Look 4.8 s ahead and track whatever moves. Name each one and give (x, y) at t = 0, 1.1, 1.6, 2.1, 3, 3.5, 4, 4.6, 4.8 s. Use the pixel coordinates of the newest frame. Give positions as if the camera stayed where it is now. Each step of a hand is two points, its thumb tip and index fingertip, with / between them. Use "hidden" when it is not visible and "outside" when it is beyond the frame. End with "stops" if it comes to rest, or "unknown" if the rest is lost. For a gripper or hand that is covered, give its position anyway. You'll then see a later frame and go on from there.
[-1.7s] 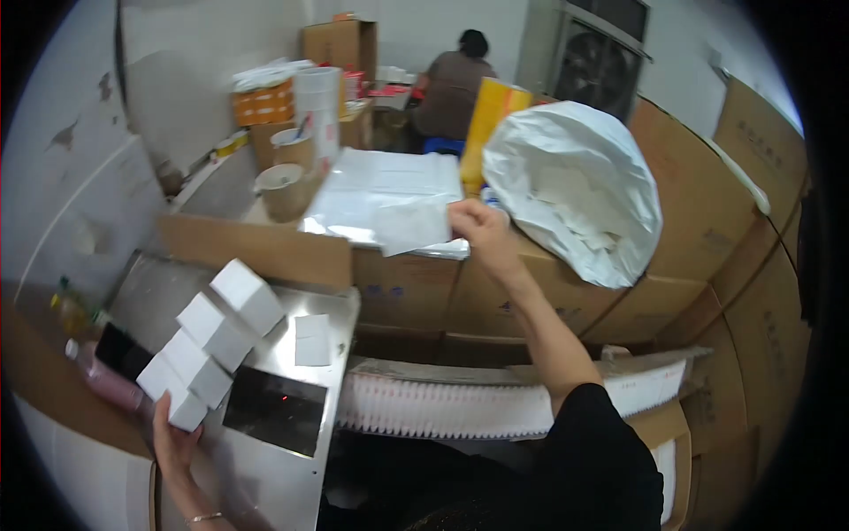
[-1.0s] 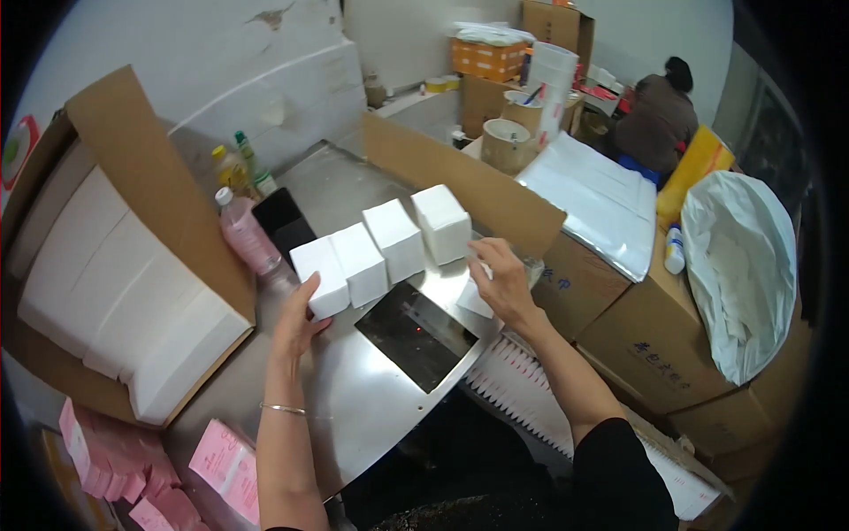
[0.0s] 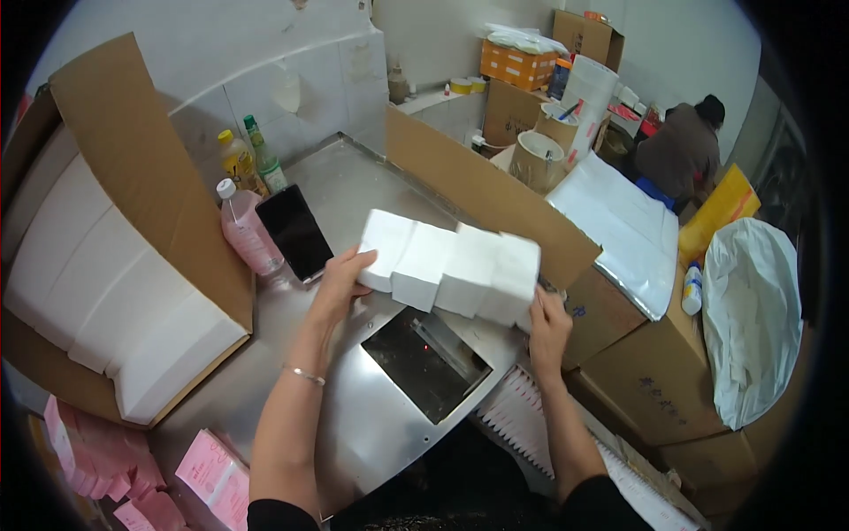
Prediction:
stack of white tissues: (385, 250) (425, 205) stops
stack of white tissues: (423, 265) (448, 234) stops
folded white tissue: hidden (446, 437) (484, 234) hidden hidden hidden hidden hidden hidden
pink printed tissue wrapper: hidden hidden (223, 470) (226, 474) (337, 429) stops
left hand: (371, 248)/(375, 249) (411, 462)/(405, 444) (248, 490)/(218, 477) (224, 493)/(210, 483) (342, 448)/(338, 446) (342, 448)/(337, 447) unknown
right hand: (531, 296)/(533, 283) (478, 407)/(474, 410) (484, 245)/(484, 237) (513, 285)/(523, 269) (517, 296)/(517, 288) (524, 292)/(522, 295) (524, 295)/(519, 273) (522, 293)/(521, 275) (514, 295)/(519, 281)

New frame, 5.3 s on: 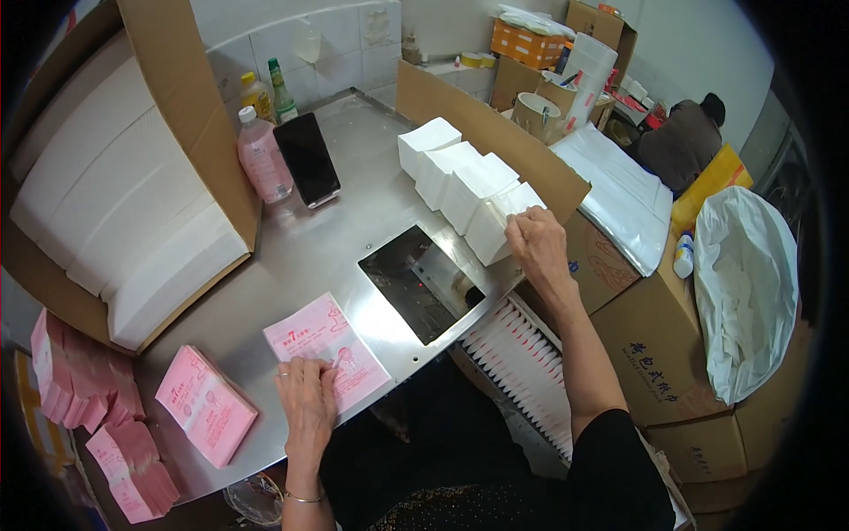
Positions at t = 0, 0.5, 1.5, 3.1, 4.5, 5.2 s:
pink printed tissue wrapper: (326, 353) (329, 354) (361, 352) (442, 277) hidden hidden
pink printed tissue wrapper: hidden hidden (206, 405) (211, 404) (344, 355) (365, 342)
folded white tissue bundle: hidden (512, 205) (355, 352) hidden hidden hidden
folded white tissue bundle: hidden hidden hidden (510, 208) (334, 344) hidden
left hand: (330, 373)/(325, 372) (334, 372)/(328, 369) (382, 376)/(356, 345) (207, 428)/(201, 417) (354, 378)/(331, 343) (373, 370)/(358, 347)
right hand: (509, 223)/(514, 227) (518, 223)/(522, 209) (502, 227)/(507, 218) (498, 229)/(505, 228) (445, 288)/(445, 272) (501, 238)/(501, 222)

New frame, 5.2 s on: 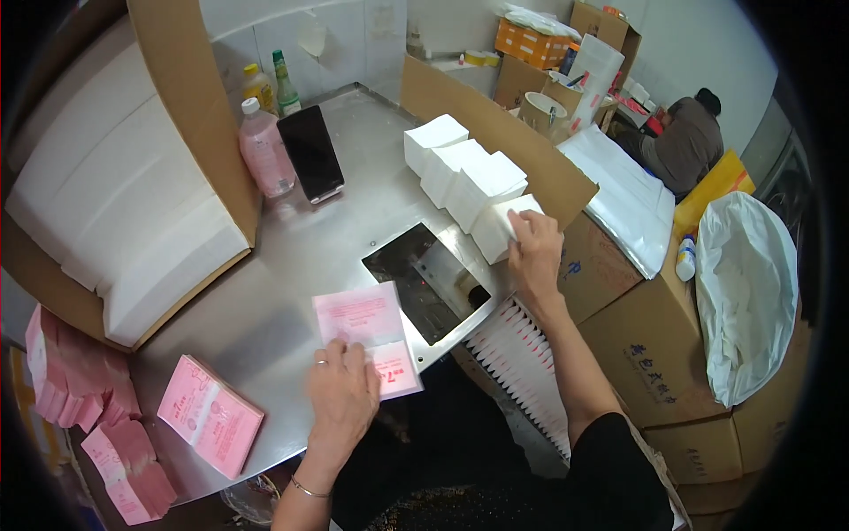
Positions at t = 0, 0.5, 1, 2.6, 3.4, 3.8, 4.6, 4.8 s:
pink printed tissue wrapper: (367, 341) (374, 299) (448, 279) hidden hidden hidden hidden hidden
pink printed tissue wrapper: (211, 416) (211, 416) (211, 416) (356, 341) (385, 337) (413, 281) (465, 300) hidden
pink printed tissue wrapper: hidden hidden hidden (214, 413) (214, 413) (214, 413) (345, 355) (355, 354)
left hand: (376, 370)/(361, 346) (357, 390)/(345, 341) (204, 431)/(191, 420) (378, 371)/(357, 327) (380, 377)/(370, 332) (335, 420)/(332, 398) (334, 388)/(344, 360) (346, 389)/(352, 354)
right hand: (507, 238)/(507, 222) (376, 304)/(371, 295) (521, 159)/(526, 170) (381, 349)/(377, 339) (408, 371)/(398, 358) (424, 299)/(422, 298) (499, 241)/(501, 244) (507, 243)/(501, 229)

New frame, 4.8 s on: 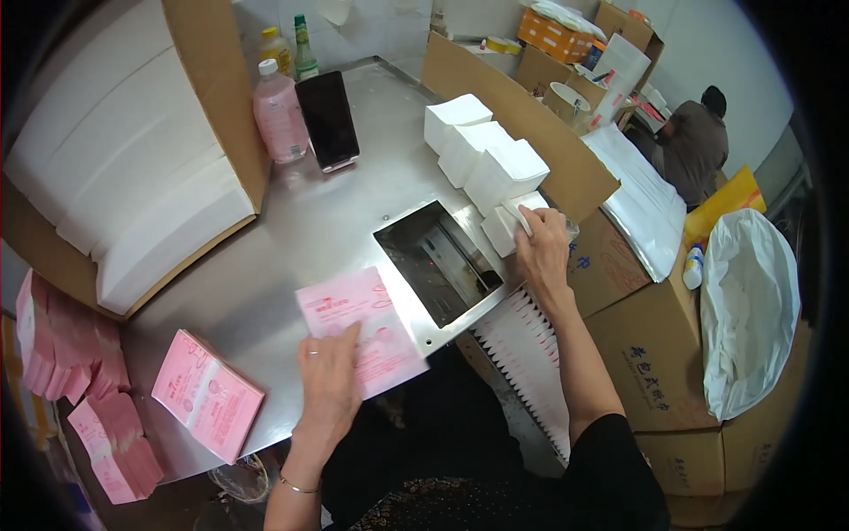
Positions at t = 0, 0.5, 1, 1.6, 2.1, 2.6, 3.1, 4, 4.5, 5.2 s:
pink printed tissue wrapper: (361, 332) (370, 310) (360, 320) (389, 322) (397, 275) (460, 259) hidden hidden hidden hidden
pink printed tissue wrapper: (208, 394) (208, 394) (208, 394) (208, 394) (208, 394) (213, 391) (368, 328) (380, 316) (384, 289) (463, 264)
pink printed tissue wrapper: hidden hidden hidden hidden hidden hidden (213, 396) (213, 396) (213, 396) (264, 349)
folded white tissue bundle: hidden hidden hidden hidden hidden (526, 211) (369, 366) hidden hidden hidden
left hand: (348, 368)/(357, 332) (381, 354)/(356, 308) (374, 340)/(349, 311) (387, 355)/(373, 327) (352, 380)/(349, 331) (208, 426)/(202, 412) (376, 380)/(362, 341) (397, 357)/(375, 326) (389, 370)/(365, 316) (273, 395)/(268, 366)
right hand: (523, 229)/(519, 214) (366, 347)/(358, 326) (513, 231)/(516, 232) (506, 246)/(503, 224) (402, 272)/(398, 256) (512, 232)/(518, 230) (405, 366)/(389, 348) (517, 237)/(513, 222) (380, 293)/(374, 278) (508, 238)/(513, 240)

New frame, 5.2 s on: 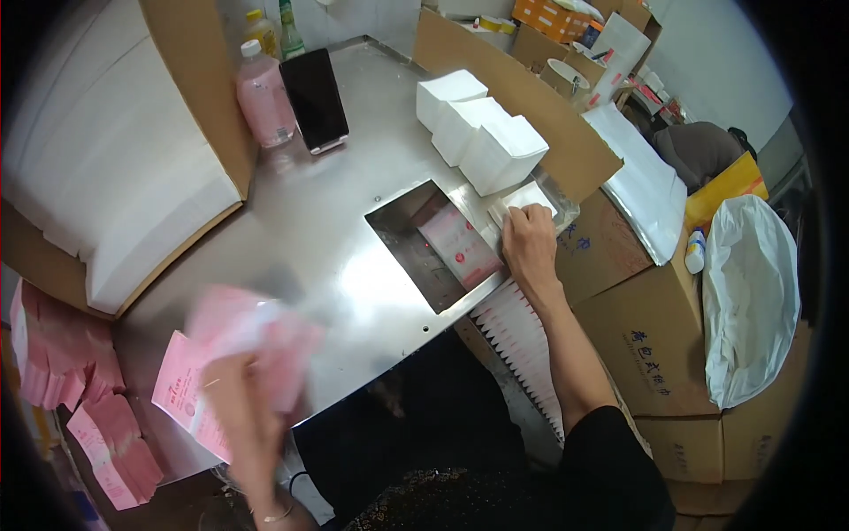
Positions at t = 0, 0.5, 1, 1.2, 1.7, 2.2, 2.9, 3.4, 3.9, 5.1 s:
pink printed tissue wrapper: (255, 342) (374, 322) (358, 308) (362, 303) (381, 309) (401, 257) (457, 247) hidden hidden hidden
pink printed tissue wrapper: hidden (209, 397) (209, 397) (209, 397) (209, 397) (209, 397) (209, 397) (201, 352) (319, 322) (348, 305)
folded white tissue bundle: hidden (516, 201) (365, 334) (356, 308) hidden hidden hidden hidden hidden hidden
left hand: (266, 389)/(259, 360) (358, 365)/(365, 326) (374, 347)/(353, 302) (376, 348)/(355, 307) (385, 348)/(372, 312) (367, 376)/(360, 324) (198, 371)/(176, 353) (206, 377)/(198, 373) (330, 348)/(326, 344) (372, 334)/(342, 308)
right hand: (505, 218)/(511, 221) (501, 227)/(501, 208) (386, 315)/(379, 300) (504, 232)/(511, 228) (499, 242)/(496, 218) (396, 251)/(396, 243) (540, 209)/(544, 210) (499, 155)/(502, 150) stops

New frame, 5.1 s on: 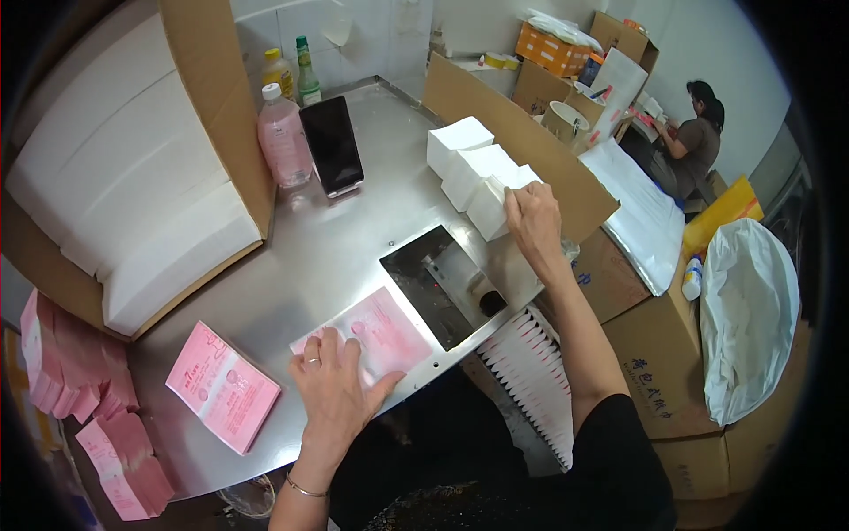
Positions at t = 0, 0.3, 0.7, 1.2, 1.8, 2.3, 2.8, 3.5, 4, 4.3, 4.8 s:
stack of white tissues: (497, 204) (497, 204) (497, 204) (495, 212) (508, 237) stops
pink printed tissue wrapper: (362, 342) (387, 348) (396, 304) (458, 285) hidden hidden hidden hidden hidden hidden hidden
pink printed tissue wrapper: (223, 386) (223, 386) (223, 386) (222, 378) (351, 351) (373, 353) (372, 321) (388, 342) (400, 348) (389, 312) (453, 290)
folded white tissue bundle: (517, 183) (442, 260) hidden hidden hidden hidden hidden hidden hidden hidden hidden
folded white tissue bundle: hidden hidden hidden hidden hidden hidden hidden (521, 216) (445, 277) hidden hidden
left hand: (384, 369)/(357, 345) (383, 379)/(369, 347) (369, 390)/(355, 335) (228, 411)/(221, 400) (353, 377)/(348, 372) (384, 372)/(378, 369) (400, 371)/(371, 329) (413, 373)/(381, 347) (391, 376)/(382, 345) (390, 380)/(382, 324) (228, 412)/(215, 399)
right hand: (504, 204)/(507, 196) (453, 301)/(442, 282) (395, 309)/(393, 296) (490, 223)/(502, 195) (510, 230)/(511, 232) (522, 235)/(518, 223) (384, 358)/(378, 346) (513, 234)/(514, 238) (466, 310)/(453, 288) (397, 321)/(397, 309) (497, 249)/(498, 235)

